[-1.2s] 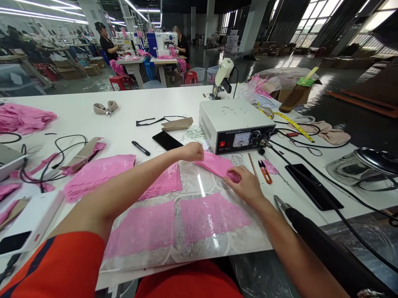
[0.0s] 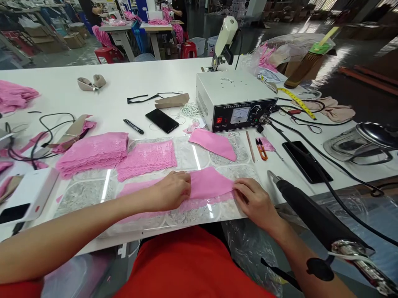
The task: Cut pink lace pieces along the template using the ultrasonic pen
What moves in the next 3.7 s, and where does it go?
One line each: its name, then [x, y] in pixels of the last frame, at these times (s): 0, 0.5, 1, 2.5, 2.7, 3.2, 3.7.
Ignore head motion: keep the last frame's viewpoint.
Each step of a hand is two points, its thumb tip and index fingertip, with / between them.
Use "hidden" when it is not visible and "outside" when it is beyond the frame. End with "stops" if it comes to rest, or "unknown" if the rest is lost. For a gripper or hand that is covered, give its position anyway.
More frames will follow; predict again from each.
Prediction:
plain pink fabric piece: [208, 183] [215, 184] [203, 179] [213, 191] stops
left hand: [185, 193]/[184, 202] [207, 198]/[205, 198] [232, 188]/[230, 194] [122, 202]/[121, 206] [112, 214]/[115, 218] [106, 224]/[110, 227] [109, 228]/[118, 221]
right hand: [237, 189]/[231, 188] [243, 192]/[237, 190] [244, 191]/[240, 188] [165, 201]/[165, 208] [171, 184]/[172, 185] [168, 182]/[170, 186] [165, 198]/[163, 198]

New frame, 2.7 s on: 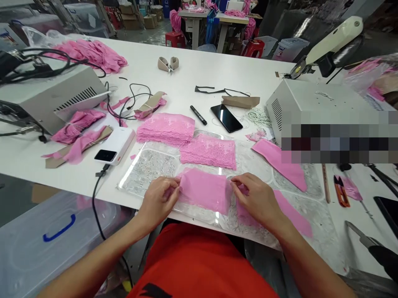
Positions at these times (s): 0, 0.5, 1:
left hand: [177, 187]/[178, 191] [169, 193]/[171, 196] [170, 197]/[177, 194]
right hand: [232, 183]/[231, 184] [226, 179]/[227, 183] [220, 192]/[217, 192]

